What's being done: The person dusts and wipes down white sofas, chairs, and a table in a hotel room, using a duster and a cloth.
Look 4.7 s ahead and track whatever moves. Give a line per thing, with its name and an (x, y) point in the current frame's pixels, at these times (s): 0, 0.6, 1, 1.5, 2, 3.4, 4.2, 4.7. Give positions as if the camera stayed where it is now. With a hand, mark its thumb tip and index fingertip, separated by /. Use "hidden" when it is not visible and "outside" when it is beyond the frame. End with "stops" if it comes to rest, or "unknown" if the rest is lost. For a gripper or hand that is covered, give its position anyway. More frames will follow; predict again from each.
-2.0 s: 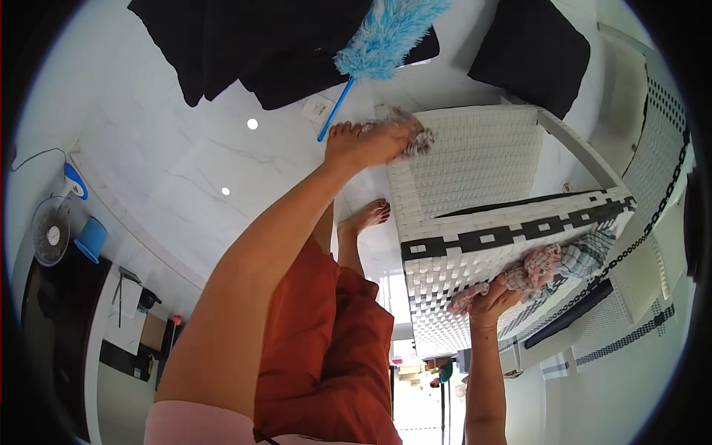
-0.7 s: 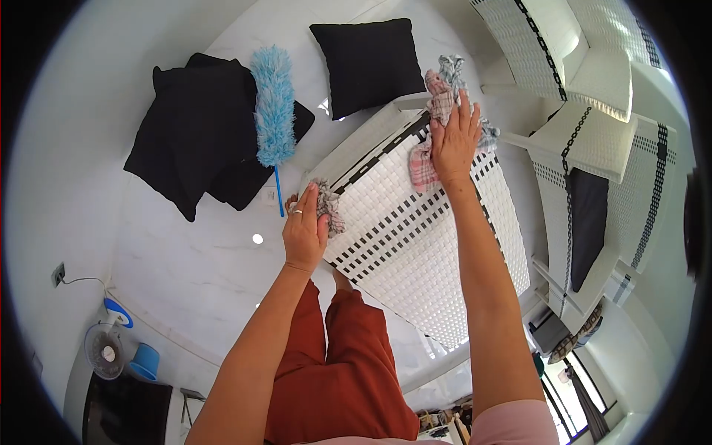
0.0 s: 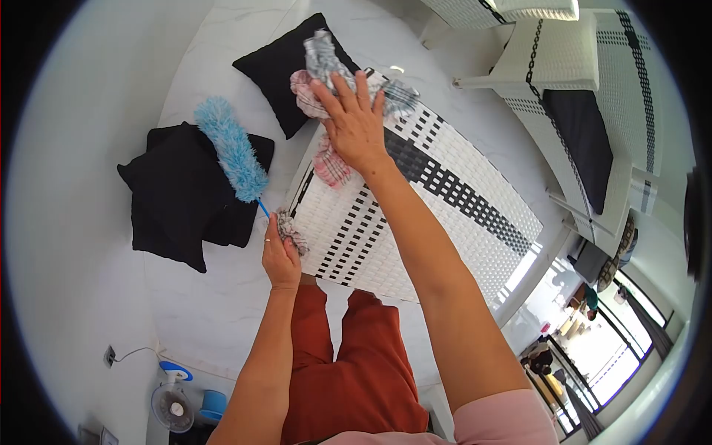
small grey plaid cloth: (290, 231) (291, 236) (299, 244) (409, 274) (443, 418) (566, 406) (628, 334) (646, 306)
large pink and grey plaid cloth: (339, 100) (491, 198) (476, 245) (515, 267) (504, 387) (574, 391) (640, 323) (658, 293)
left hand: (286, 236)/(273, 214) (286, 238)/(274, 219) (299, 251)/(286, 241) (412, 272)/(408, 257) (463, 407)/(459, 394) (576, 400)/(583, 389) (640, 324)/(642, 317) (654, 297)/(658, 283)
right hand: (335, 122)/(333, 86) (471, 204)/(486, 197) (468, 259)/(474, 245) (496, 279)/(508, 270) (506, 390)/(509, 380) (571, 387)/(578, 380) (648, 319)/(649, 318) (667, 291)/(666, 289)

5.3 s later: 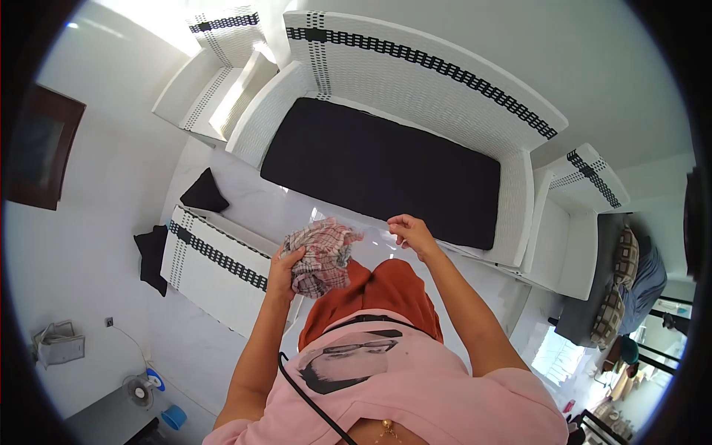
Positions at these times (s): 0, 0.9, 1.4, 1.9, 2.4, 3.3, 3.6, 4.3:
small grey plaid cloth: (310, 277) (360, 257) (307, 376) outside outside (285, 265) (310, 211) (270, 140)
large pink and grey plaid cloth: (326, 245) (344, 228) (281, 360) outside outside (300, 231) (336, 167) (320, 112)
long black sofa seat cushion: (384, 169) (368, 176) (336, 179) (247, 380) outside (279, 354) stops
left hand: (306, 251)/(307, 237) (341, 238)/(338, 241) unknown
right hand: (390, 226)/(388, 224) (419, 141)/(421, 126) (402, 181)/(387, 171) (209, 423)/(196, 418) (252, 436)/(242, 422) (315, 221)/(302, 214) (344, 165)/(328, 150) (322, 114)/(318, 107)

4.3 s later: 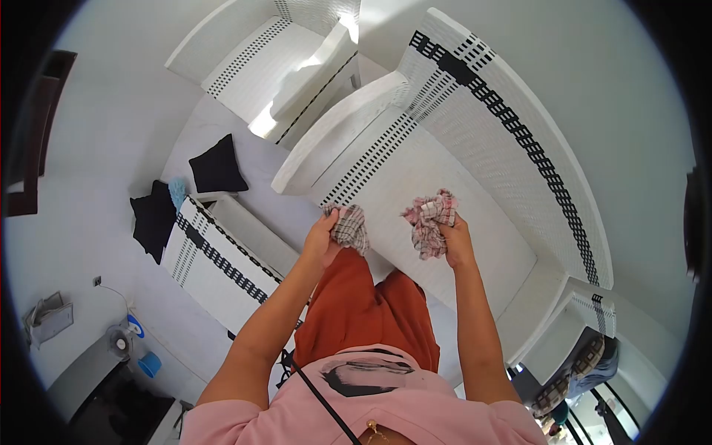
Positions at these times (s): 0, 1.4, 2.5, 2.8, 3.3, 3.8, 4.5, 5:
small grey plaid cloth: (349, 227) (351, 185) (355, 128) (351, 125) (344, 121) (301, 163) (313, 134) (326, 129)
large pink and grey plaid cloth: (431, 221) (440, 175) (498, 227) (424, 155) (332, 191) (370, 81) (324, 103) (430, 7)
left hand: (343, 214)/(350, 211) (342, 202)/(348, 189) (340, 134)/(354, 117) (340, 133)/(353, 116) (332, 134)/(345, 119) (287, 183)/(296, 165) (312, 149)/(315, 125) (316, 142)/(319, 117)
right hand: (432, 227)/(429, 210) (415, 183)/(423, 163) (483, 217)/(495, 218) (407, 169)/(416, 160) (330, 212)/(320, 203) (348, 104)/(348, 91) (334, 116)/(328, 105) (424, 17)/(427, 4)

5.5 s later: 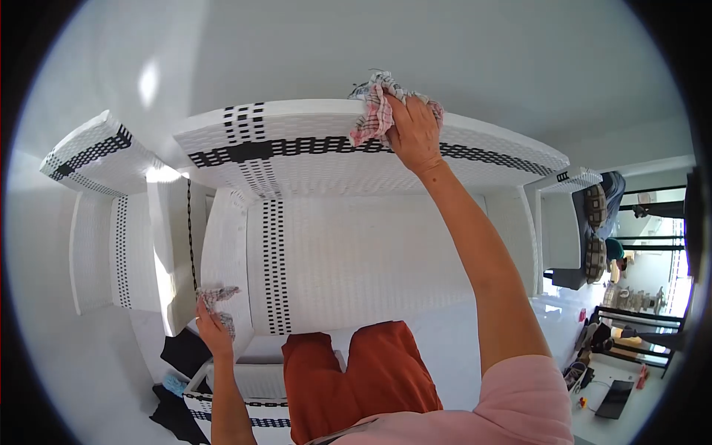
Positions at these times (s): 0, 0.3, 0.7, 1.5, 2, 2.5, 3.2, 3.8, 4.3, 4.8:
small grey plaid cloth: (219, 306) (275, 301) (423, 240) (470, 132) (469, 137) (459, 137) (461, 138) (363, 123) (415, 134) (434, 136)
large pink and grey plaid cloth: (389, 108) (511, 133) (562, 155) (548, 206) (526, 216) (508, 200) (484, 216) (483, 222) (422, 288) (464, 279)
left hand: (212, 313)/(201, 297) (271, 314)/(264, 298) (418, 247)/(417, 226) (464, 133)/(474, 115) (468, 134)/(476, 116) (461, 132)/(462, 112) (463, 134)/(468, 117) (367, 105)/(361, 105) (429, 114)/(423, 103) (449, 121)/(448, 106)
right hand: (391, 123)/(388, 95) (508, 141)/(514, 125) (558, 154)/(562, 147) (544, 213)/(549, 198) (522, 240)/(524, 222) (512, 228)/(510, 218) (484, 242)/(481, 232) (477, 234)/(480, 223) (431, 301)/(431, 291) (454, 287)/(460, 279)

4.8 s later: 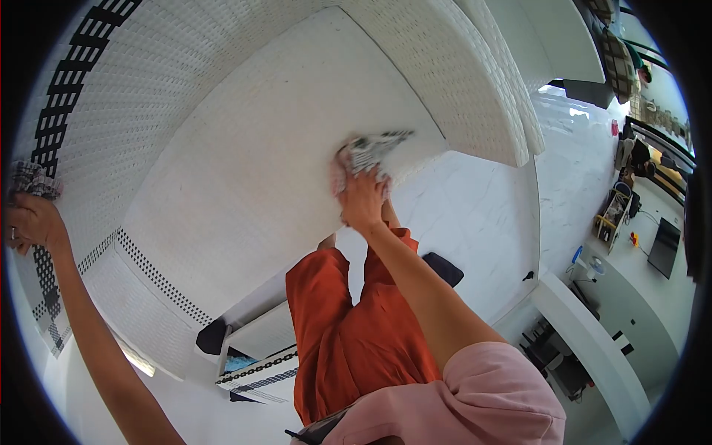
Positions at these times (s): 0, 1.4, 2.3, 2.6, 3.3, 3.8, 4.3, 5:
small grey plaid cloth: (33, 181) (458, 38) (451, 14) (426, 102) (349, 266) (333, 277) (277, 234) (279, 237)
large pink and grey plaid cloth: (365, 162) (551, 131) outside (459, 20) (450, 127) (396, 109) (336, 44) (336, 37)
right hand: (349, 187)/(359, 165) (549, 144)/(546, 120) outside (471, 48)/(448, 25) (453, 132)/(451, 128) (407, 141)/(379, 126) (320, 73)/(313, 50) (324, 49)/(325, 31)

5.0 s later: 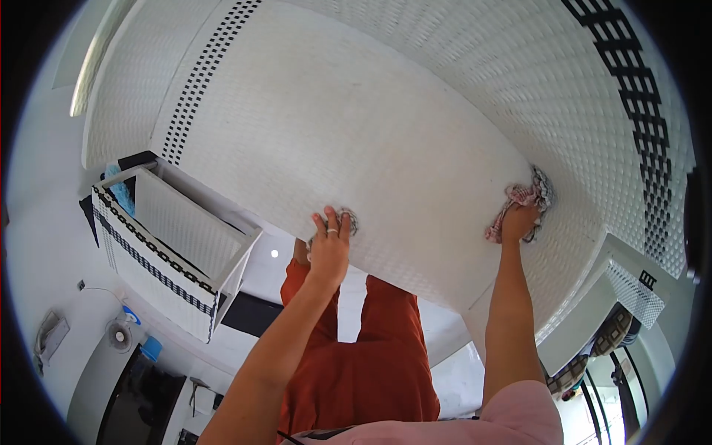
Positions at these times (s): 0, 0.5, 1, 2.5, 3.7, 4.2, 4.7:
small grey plaid cloth: (340, 226) (318, 229) (189, 178) (160, 142) (399, 213) (407, 214) (340, 241)
large pink and grey plaid cloth: (525, 202) (290, 42) (232, 25) (356, 131) (471, 267) (518, 217) (406, 252)
left hand: (335, 240)/(341, 214) (308, 240)/(319, 223) (196, 185)/(197, 166) (167, 155)/(156, 132) (404, 245)/(426, 211) (401, 237)/(421, 214) (333, 261)/(343, 241)
right hand: (513, 195)/(527, 190) (270, 62)/(281, 40) (221, 58)/(226, 39) (325, 139)/(342, 133) (454, 270)/(466, 264) (502, 225)/(512, 220) (377, 275)/(391, 262)

